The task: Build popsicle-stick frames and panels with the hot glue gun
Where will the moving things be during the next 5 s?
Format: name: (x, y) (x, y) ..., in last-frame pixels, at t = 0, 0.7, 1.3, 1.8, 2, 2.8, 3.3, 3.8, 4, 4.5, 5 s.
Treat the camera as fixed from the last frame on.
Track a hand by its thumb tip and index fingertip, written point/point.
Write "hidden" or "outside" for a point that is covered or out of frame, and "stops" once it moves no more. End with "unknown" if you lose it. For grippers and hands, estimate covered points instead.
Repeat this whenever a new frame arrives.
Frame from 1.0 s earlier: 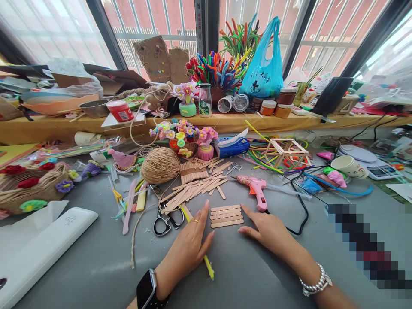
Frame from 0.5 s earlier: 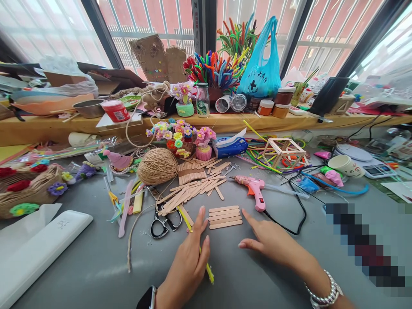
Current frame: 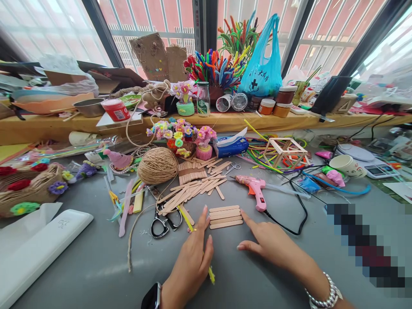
wooden popsicle stick: hidden hidden hidden hidden hidden hidden hidden (228, 241) (227, 240) (234, 222) (229, 232)
wooden popsicle stick: hidden hidden hidden hidden hidden hidden hidden (214, 231) (213, 235) (210, 244) hidden
yellow pipe cleaner: (192, 231) (192, 231) (192, 231) (192, 231) (192, 231) (192, 231) (192, 231) (192, 231) (192, 231) (204, 267) (171, 281)
left hand: (209, 237)/(208, 209) (209, 243)/(211, 215) (204, 245)/(211, 216) (204, 243)/(211, 216) (204, 243)/(211, 217) (178, 196)/(178, 196) (186, 204)/(188, 203) (217, 242)/(221, 240) (223, 248)/(225, 238) (220, 252)/(215, 240) (205, 243)/(200, 242)
right hand: (239, 245)/(241, 211) (241, 260)/(242, 216) (244, 270)/(243, 221) (244, 269)/(243, 221) (244, 268)/(244, 221) (245, 244)/(247, 211) (248, 229)/(252, 209) (234, 242)/(230, 227) (236, 235)/(235, 242) (248, 219)/(248, 226) (242, 228)/(244, 233)

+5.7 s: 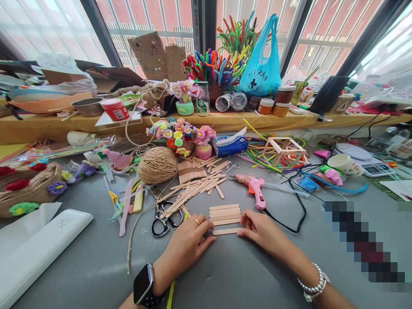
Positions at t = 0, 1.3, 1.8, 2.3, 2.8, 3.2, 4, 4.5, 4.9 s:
wooden popsicle stick: hidden hidden hidden hidden hidden hidden (201, 231) (227, 246) (228, 239)
left hand: (212, 236)/(213, 233) (211, 229)/(212, 224) (210, 230)/(212, 225) (205, 227)/(208, 225) (204, 229)/(214, 217) (202, 229)/(206, 217) (196, 233)/(197, 236) (221, 247)/(223, 249) (215, 240)/(219, 240)
right hand: (239, 231)/(243, 228) (239, 225)/(242, 226) (240, 224)/(243, 224) (255, 218)/(246, 212) (256, 237)/(242, 215) (256, 238)/(242, 215) (256, 232)/(246, 212) (234, 245)/(234, 250) (240, 237)/(242, 241)

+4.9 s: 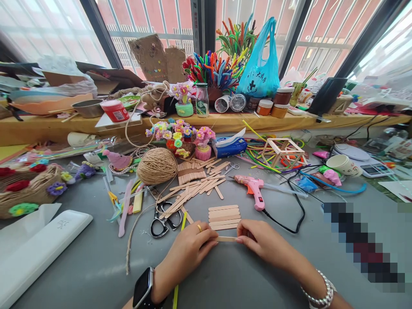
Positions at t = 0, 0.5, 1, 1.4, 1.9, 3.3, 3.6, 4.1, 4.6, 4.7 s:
wooden popsicle stick: (227, 239) (227, 239) (227, 235) (227, 235) (226, 232) stops
left hand: (214, 241)/(218, 241) (215, 242)/(218, 242) (212, 240)/(214, 240) (211, 238)/(213, 239) (210, 236)/(211, 234) (210, 233)/(211, 234) (182, 207)/(182, 201) (179, 205)/(181, 199) (172, 206)/(177, 195) (171, 206)/(176, 194)
right hand: (239, 238)/(241, 242) (240, 239)/(241, 241) (241, 234)/(242, 234) (241, 234)/(242, 233) (243, 231)/(243, 232) (245, 228)/(244, 231) (249, 220)/(248, 223) (248, 222)/(247, 226) stops

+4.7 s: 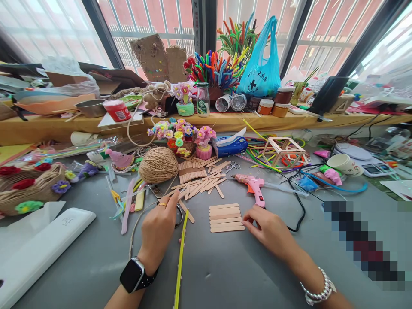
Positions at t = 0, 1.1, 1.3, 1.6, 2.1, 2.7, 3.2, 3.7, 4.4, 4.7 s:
wooden popsicle stick: (171, 194) (226, 238) (227, 239) (229, 239) (229, 236) (228, 234) stops
yellow pipe cleaner: (180, 259) (180, 259) (180, 259) (180, 259) (180, 259) (180, 259) (180, 259) (180, 259) (180, 259) (189, 274)
left hand: (172, 204)/(177, 193) (216, 247)/(225, 238) (218, 247)/(225, 238) (218, 246)/(225, 239) (218, 245)/(220, 244) (216, 241)/(217, 242) (215, 240)/(216, 242) (214, 240)/(216, 242) (210, 230)/(202, 200) (192, 208)/(196, 194)
right hand: (247, 221)/(246, 224) (237, 242)/(236, 241) (238, 243)/(237, 242) (242, 240)/(240, 240) (243, 238)/(243, 235) (242, 232)/(244, 233) (242, 232)/(244, 233) (242, 231)/(244, 232) (251, 207)/(247, 193) (262, 203)/(247, 190)

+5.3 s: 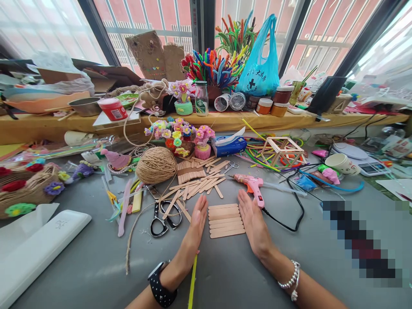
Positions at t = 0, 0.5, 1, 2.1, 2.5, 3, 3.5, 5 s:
wooden popsicle stick: hidden hidden hidden hidden hidden hidden (174, 190) (227, 238)
yellow pipe cleaner: (194, 275) (185, 230) (170, 233) (124, 249) stops
left hand: (200, 212)/(204, 195) (191, 230)/(194, 217) (168, 238)/(165, 246) (199, 208)/(202, 197) (200, 209)/(204, 198) (185, 199)/(185, 193) (174, 192)/(173, 193) (216, 242)/(218, 239)
right hand: (255, 200)/(242, 189) (260, 197)/(242, 189) (262, 196)/(243, 190) (257, 197)/(239, 187) (256, 196)/(239, 188) (258, 198)/(242, 189) (258, 199)/(244, 193) (238, 238)/(239, 243)

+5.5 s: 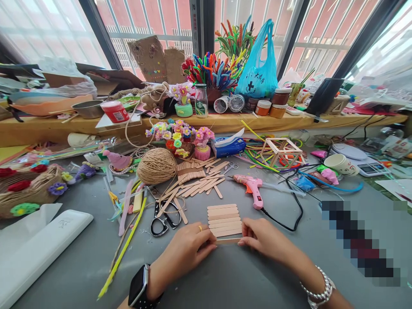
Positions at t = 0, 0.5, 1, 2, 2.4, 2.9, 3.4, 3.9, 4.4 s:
wooden popsicle stick: (221, 207) (221, 207) (221, 207) (221, 207) (220, 204) (219, 201) stops
wooden popsicle stick: (222, 212) (222, 212) (222, 212) (222, 212) (221, 209) (220, 206) stops
wooden popsicle stick: (223, 216) (223, 216) (223, 216) (222, 217) (221, 214) (220, 210) (219, 207) stops
wooden popsicle stick: (223, 221) (223, 221) (223, 221) (223, 222) (222, 218) (221, 215) (220, 211) stops
wooden popsicle stick: (225, 225) (225, 225) (225, 225) (224, 226) (223, 223) (221, 219) (220, 215) stops
wooden popsicle stick: (225, 229) (225, 229) (225, 229) (224, 229) (223, 226) (222, 222) (221, 219) stops
wooden popsicle stick: (226, 233) (226, 233) (226, 233) (225, 234) (224, 230) (223, 226) (222, 222) stops
wooden popsicle stick: (228, 242) (228, 241) (227, 238) (226, 238) (225, 234) (223, 230) (222, 226) stops
left hand: (213, 244)/(213, 246) (212, 242)/(213, 243) (212, 240)/(214, 240) (222, 242)/(223, 212) (218, 234)/(221, 209) (214, 224)/(217, 203) (209, 206)/(209, 189) (207, 199)/(204, 186) (209, 201)/(204, 187)
right hand: (241, 242)/(245, 242) (241, 240)/(246, 239) (242, 237)/(248, 236) (218, 249)/(221, 207) (216, 239)/(218, 205) (216, 221)/(217, 195) (243, 190)/(234, 180) (241, 189)/(231, 182) (240, 189)/(230, 182)

